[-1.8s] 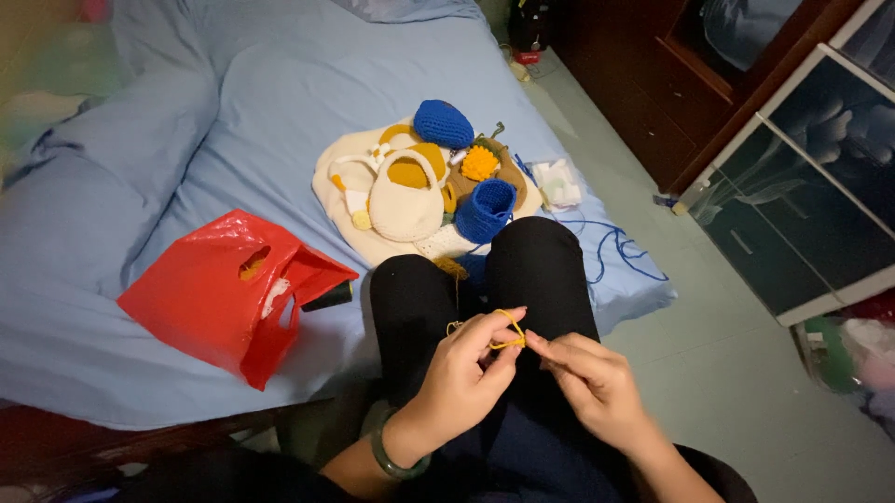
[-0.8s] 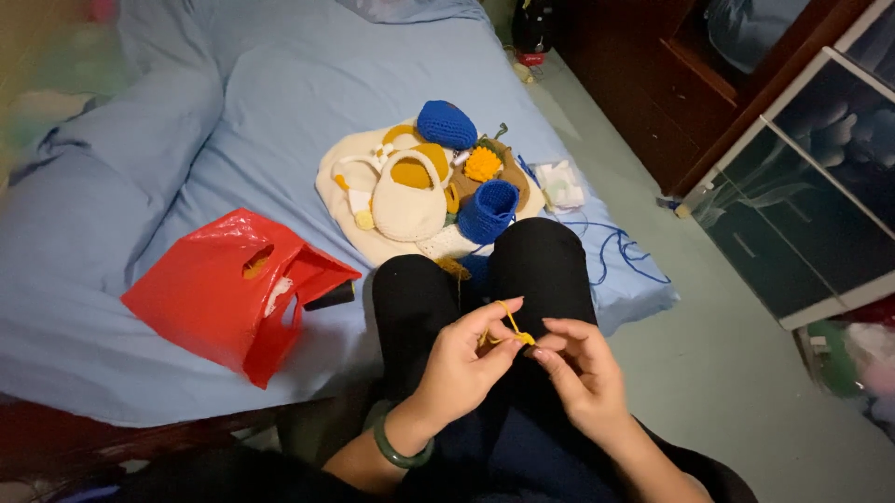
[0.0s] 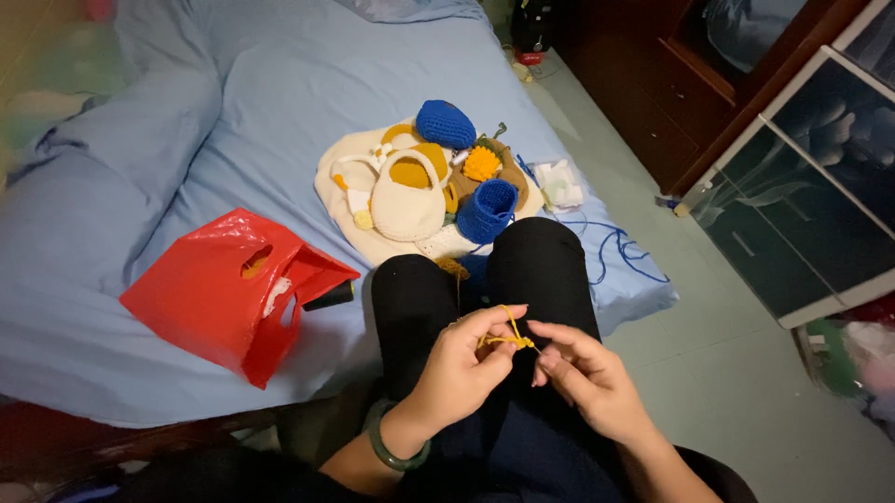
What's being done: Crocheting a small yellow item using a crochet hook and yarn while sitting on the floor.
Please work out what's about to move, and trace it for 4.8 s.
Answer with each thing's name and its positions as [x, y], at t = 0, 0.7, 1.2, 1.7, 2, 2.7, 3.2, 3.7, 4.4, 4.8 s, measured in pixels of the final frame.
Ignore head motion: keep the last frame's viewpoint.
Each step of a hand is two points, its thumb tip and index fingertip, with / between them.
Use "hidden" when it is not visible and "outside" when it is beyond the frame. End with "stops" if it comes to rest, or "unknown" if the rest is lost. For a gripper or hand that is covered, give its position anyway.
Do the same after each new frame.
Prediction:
left hand: [509, 350]/[523, 314] [513, 347]/[528, 320] [513, 352]/[528, 324] [516, 350]/[525, 323] [517, 350]/[525, 323] [517, 353]/[524, 324] [517, 351]/[522, 317] [511, 344]/[520, 313] [515, 354]/[528, 319] [529, 356]/[535, 319]
right hand: [548, 363]/[533, 327] [553, 365]/[531, 344] [554, 372]/[531, 345] [552, 373]/[529, 343] [549, 370]/[530, 342] [545, 369]/[528, 347] [542, 358]/[534, 347] [550, 360]/[532, 333] [555, 359]/[534, 331] [553, 361]/[531, 340]

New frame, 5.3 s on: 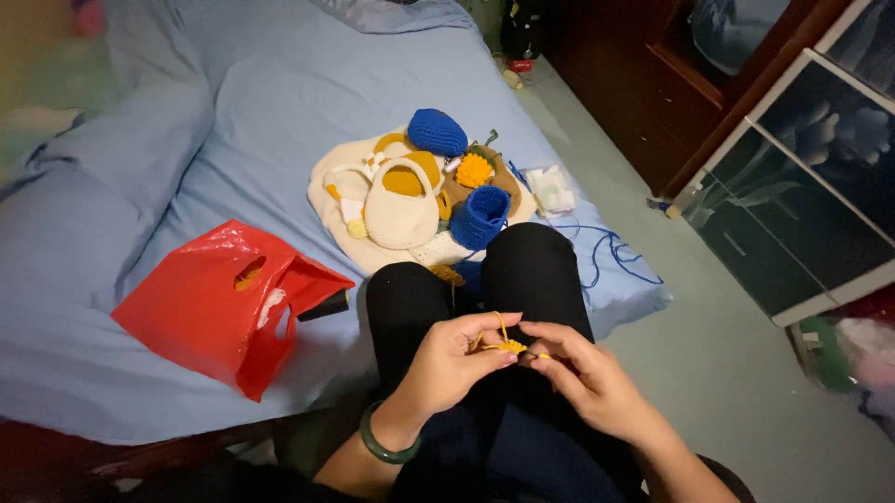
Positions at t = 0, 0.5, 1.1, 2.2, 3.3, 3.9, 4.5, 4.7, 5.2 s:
right hand: [540, 367]/[526, 329] [543, 366]/[519, 339] [541, 361]/[524, 343] [546, 378]/[544, 340] [541, 365]/[531, 339] [541, 372]/[544, 341] [544, 381]/[546, 335] [549, 374]/[533, 335] [548, 377]/[527, 351]

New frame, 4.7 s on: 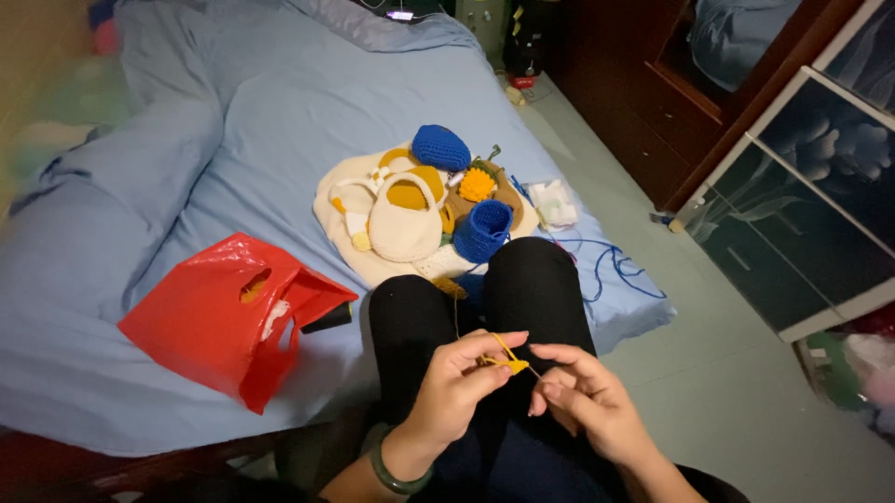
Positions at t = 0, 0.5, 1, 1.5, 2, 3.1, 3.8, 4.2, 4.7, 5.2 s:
yellow-handled crochet hook: [540, 377] [540, 378] [547, 398] [547, 373] [551, 386] [539, 374] [540, 374] [543, 376] [550, 399] [553, 381]
left hand: [506, 376]/[525, 343] [517, 376]/[531, 349] [520, 368]/[524, 325] [515, 373]/[524, 334] [509, 377]/[525, 334] [518, 371]/[527, 327] [523, 379]/[530, 329] [520, 379]/[529, 336] [524, 375]/[538, 333] [521, 381]/[529, 338]

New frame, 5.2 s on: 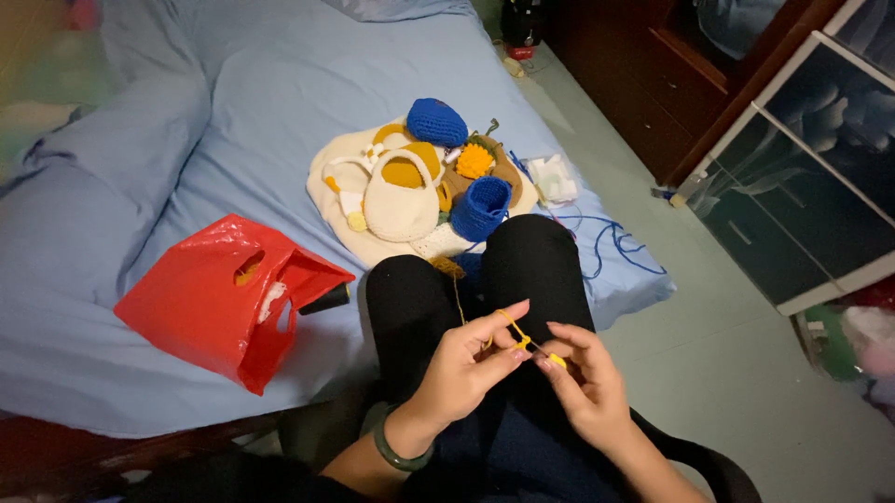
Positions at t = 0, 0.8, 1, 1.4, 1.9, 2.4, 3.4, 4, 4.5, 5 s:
small yellow crochet piece: [523, 342] [524, 351] [523, 351] [526, 352] [527, 351] [520, 364] [524, 348] [527, 345] [524, 346] [520, 349]
left hand: [520, 359]/[528, 315] [521, 364]/[518, 364] [521, 365]/[516, 365] [522, 364]/[535, 326] [518, 359]/[534, 332] [510, 360]/[530, 336] [517, 359]/[527, 334] [518, 357]/[523, 343] [515, 355]/[526, 328] [509, 354]/[525, 327]
right hand: [545, 370]/[550, 328] [553, 373]/[535, 339] [553, 374]/[535, 340] [555, 373]/[539, 351] [558, 370]/[538, 348] [567, 387]/[535, 368] [563, 377]/[538, 348] [553, 373]/[535, 351] [545, 372]/[532, 348] [557, 381]/[534, 348]

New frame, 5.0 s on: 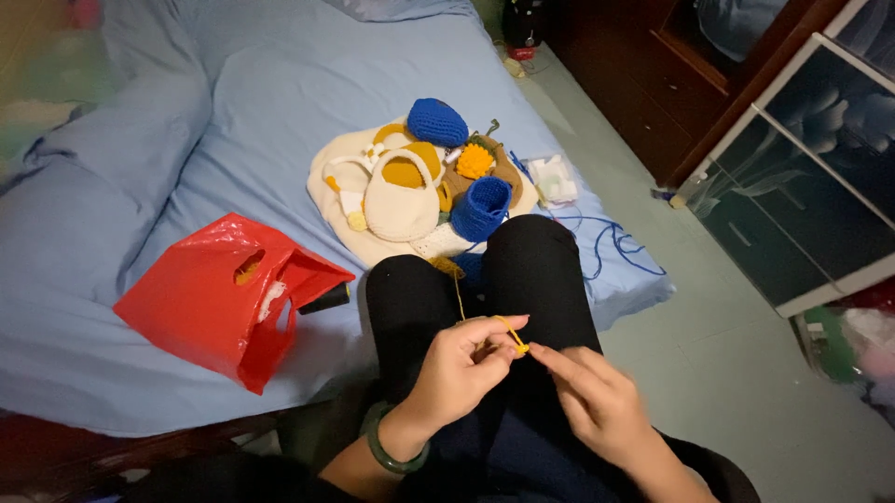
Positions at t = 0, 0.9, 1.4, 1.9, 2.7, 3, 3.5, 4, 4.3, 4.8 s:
left hand: [511, 355]/[527, 328] [508, 365]/[535, 336] [520, 369]/[539, 339] [523, 369]/[539, 333] [516, 363]/[534, 335] [517, 365]/[536, 335] [521, 368]/[536, 338] [519, 363]/[535, 330] [524, 368]/[535, 322] [520, 361]/[528, 312]

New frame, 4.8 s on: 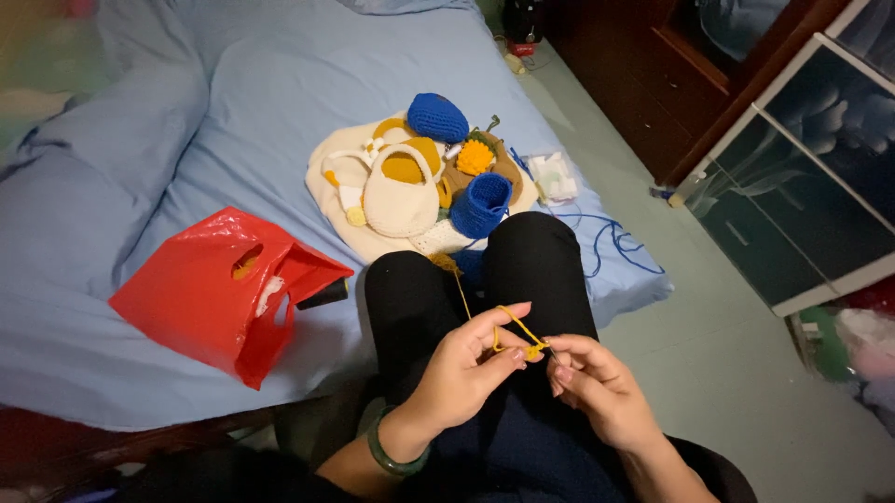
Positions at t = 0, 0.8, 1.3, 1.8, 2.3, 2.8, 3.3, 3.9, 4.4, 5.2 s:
right hand: [562, 371]/[546, 341] [563, 373]/[544, 351] [565, 381]/[540, 354] stops

